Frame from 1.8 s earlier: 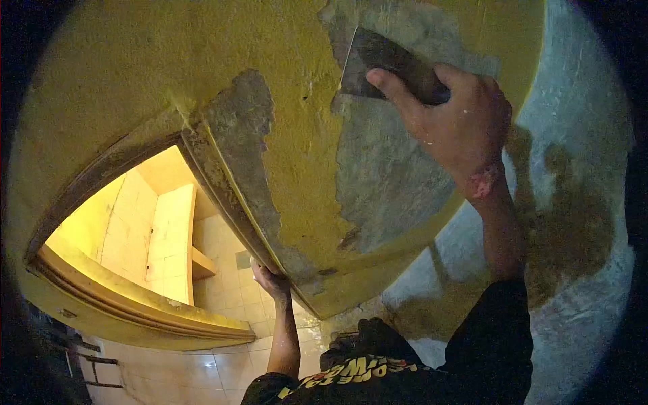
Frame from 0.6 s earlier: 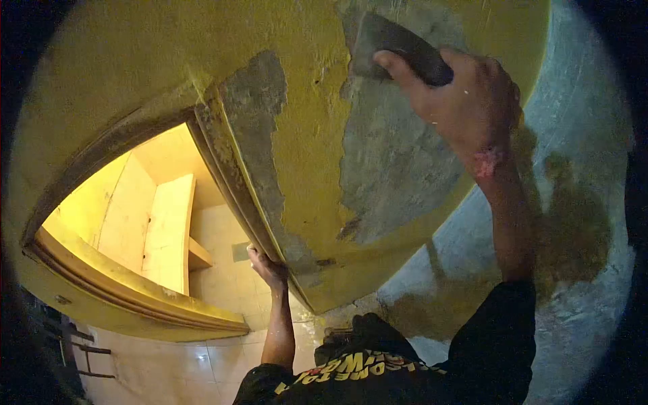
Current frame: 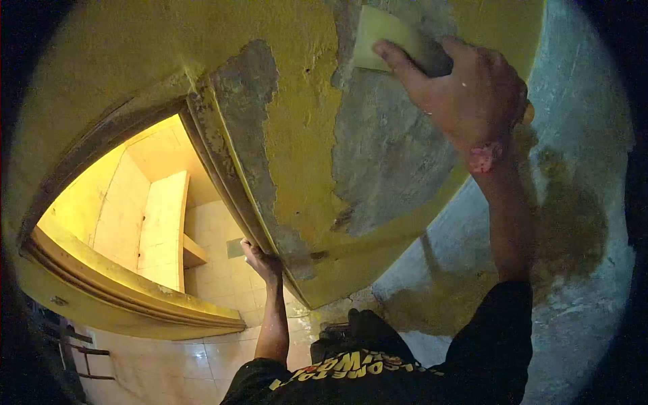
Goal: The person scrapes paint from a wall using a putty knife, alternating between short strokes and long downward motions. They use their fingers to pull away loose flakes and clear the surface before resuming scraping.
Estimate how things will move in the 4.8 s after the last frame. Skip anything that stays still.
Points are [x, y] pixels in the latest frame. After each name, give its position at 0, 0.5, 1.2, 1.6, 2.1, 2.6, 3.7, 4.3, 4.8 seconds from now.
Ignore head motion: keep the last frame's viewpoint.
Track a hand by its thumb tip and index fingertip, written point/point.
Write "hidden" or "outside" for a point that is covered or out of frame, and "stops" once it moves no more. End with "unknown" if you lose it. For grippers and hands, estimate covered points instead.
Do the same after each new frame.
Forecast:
metal putty knife with yellow handle: [407, 46] [344, 62] [392, 78] [433, 148] [409, 203] [386, 143] [369, 149] [368, 139] [368, 132]
left hand: [252, 246]/[258, 239] [251, 247]/[259, 242] [250, 249]/[259, 243] [249, 250]/[259, 244] [250, 251]/[258, 246] [369, 138]/[373, 156] [348, 139]/[358, 161] [347, 126]/[359, 152] [345, 113]/[360, 136]
right hand: [388, 59]/[443, 63] [340, 78]/[400, 79] [386, 88]/[430, 98] [446, 164]/[458, 174] [415, 212]/[411, 224] [393, 161]/[391, 174] [378, 182]/[369, 173] [380, 159]/[369, 162] [383, 154]/[373, 162]

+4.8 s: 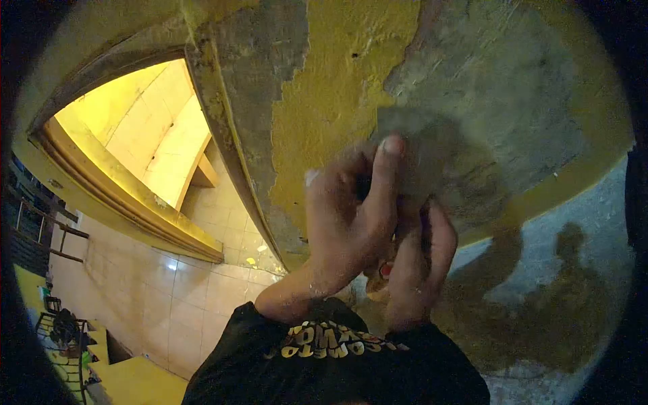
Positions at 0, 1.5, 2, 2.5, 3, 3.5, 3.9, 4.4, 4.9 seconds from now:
metal putty knife with yellow handle: [413, 174] [412, 187] [415, 175] [417, 179] [425, 183] [432, 179] [434, 180] [437, 169] [447, 168]
left hand: [395, 139]/[400, 175] [391, 155]/[393, 189] [390, 140]/[391, 165] [392, 149]/[398, 163] [302, 221]/[292, 249] [403, 167]/[402, 168] [409, 148]/[416, 167] [410, 136]/[423, 167] [419, 142]/[435, 167]
right hand: [416, 209]/[401, 210] [414, 217]/[401, 211] [412, 210]/[402, 197] [418, 208]/[407, 201] [427, 201]/[413, 216] [427, 204]/[415, 215] [433, 202]/[415, 211] [438, 194]/[417, 200] [446, 194]/[425, 206]

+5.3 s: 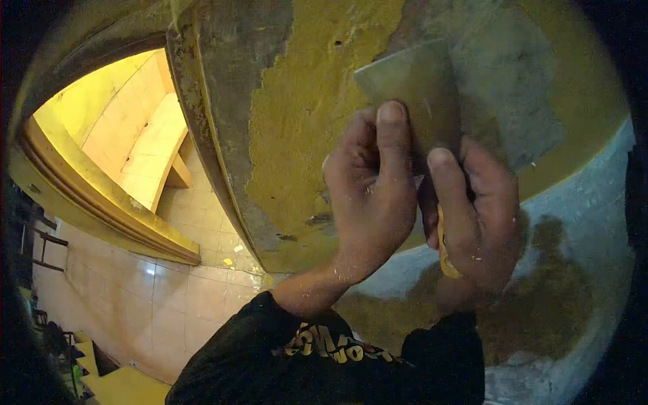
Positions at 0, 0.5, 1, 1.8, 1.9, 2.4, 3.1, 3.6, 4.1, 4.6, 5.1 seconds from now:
metal putty knife with yellow handle: [427, 122] [446, 140] [443, 139] [433, 135] [442, 156] [438, 182] [438, 188] [420, 189] [552, 120] [538, 115] [568, 127]
left hand: [392, 106]/[416, 130] [416, 128]/[432, 158] [411, 124]/[430, 158] [395, 119]/[419, 151] [406, 132]/[426, 148] [410, 154]/[419, 155] [407, 173]/[415, 175] [366, 207]/[366, 184] [190, 156]/[216, 155] [186, 160]/[211, 146] [187, 157]/[217, 162]
right hand: [437, 156]/[429, 177] [452, 171]/[447, 191] [454, 164]/[441, 176] [442, 170]/[431, 183] [447, 196]/[432, 195] [451, 259]/[455, 211] [492, 287]/[471, 216] [574, 206]/[533, 241] unknown

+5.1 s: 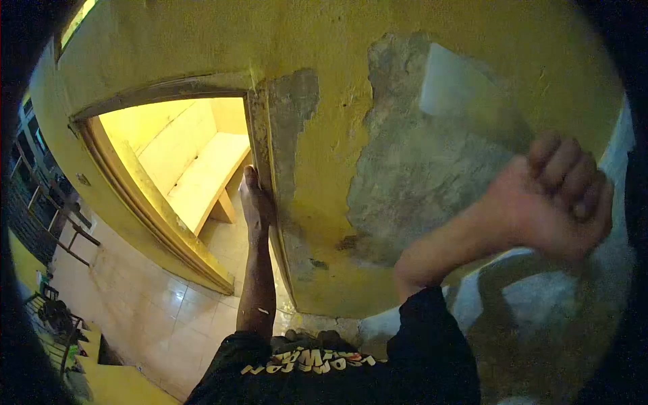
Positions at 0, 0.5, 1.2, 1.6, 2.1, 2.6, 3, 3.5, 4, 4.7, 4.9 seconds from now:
metal putty knife with yellow handle: [484, 101] [474, 105] [431, 100] [434, 102] [443, 100] [438, 99] [428, 98] [382, 109] [435, 98] [450, 105] [408, 102]
right hand: [596, 179]/[565, 194] [571, 163]/[536, 162] [564, 149]/[531, 173] [585, 204]/[545, 217] [566, 135]/[535, 166] [584, 176]/[549, 196] [580, 168]/[551, 188] [572, 197]/[534, 213] [568, 156]/[534, 185] [578, 174]/[540, 176] [541, 130]/[503, 155]

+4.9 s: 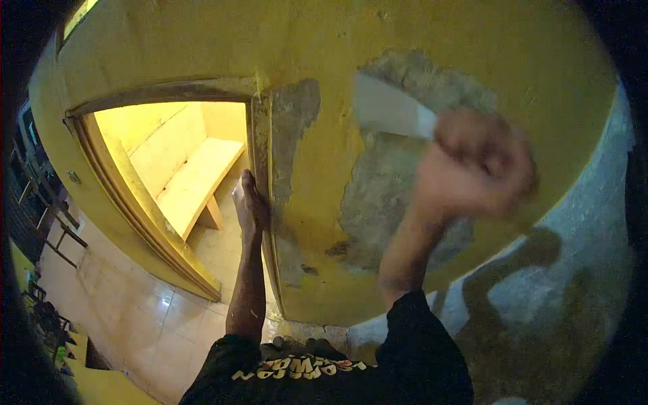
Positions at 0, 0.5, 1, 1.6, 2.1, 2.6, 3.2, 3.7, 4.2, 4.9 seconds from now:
metal putty knife with yellow handle: [405, 113] [438, 116] [388, 108] [425, 112] [411, 106] [411, 109] [399, 108] [411, 122] [416, 122] [407, 137]
right hand: [522, 138]/[488, 160] [568, 177]/[534, 201] [506, 99]/[489, 140] [543, 143]/[512, 173] [541, 161]/[508, 186] [527, 141]/[500, 171] [530, 136]/[500, 170] [537, 158]/[507, 185] [539, 171]/[506, 196] [521, 173]/[494, 199]

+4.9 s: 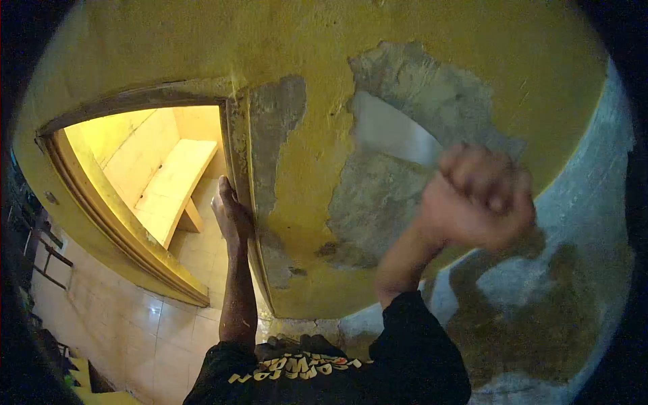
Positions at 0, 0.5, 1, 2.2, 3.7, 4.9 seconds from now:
metal putty knife with yellow handle: [407, 139] [434, 150] [386, 134] [381, 140] [412, 147] [448, 103]
right hand: [528, 178]/[500, 204] [540, 217]/[506, 230] [514, 174]/[481, 196] [504, 203]/[467, 207] [514, 221]/[479, 234] [565, 142]/[537, 170]

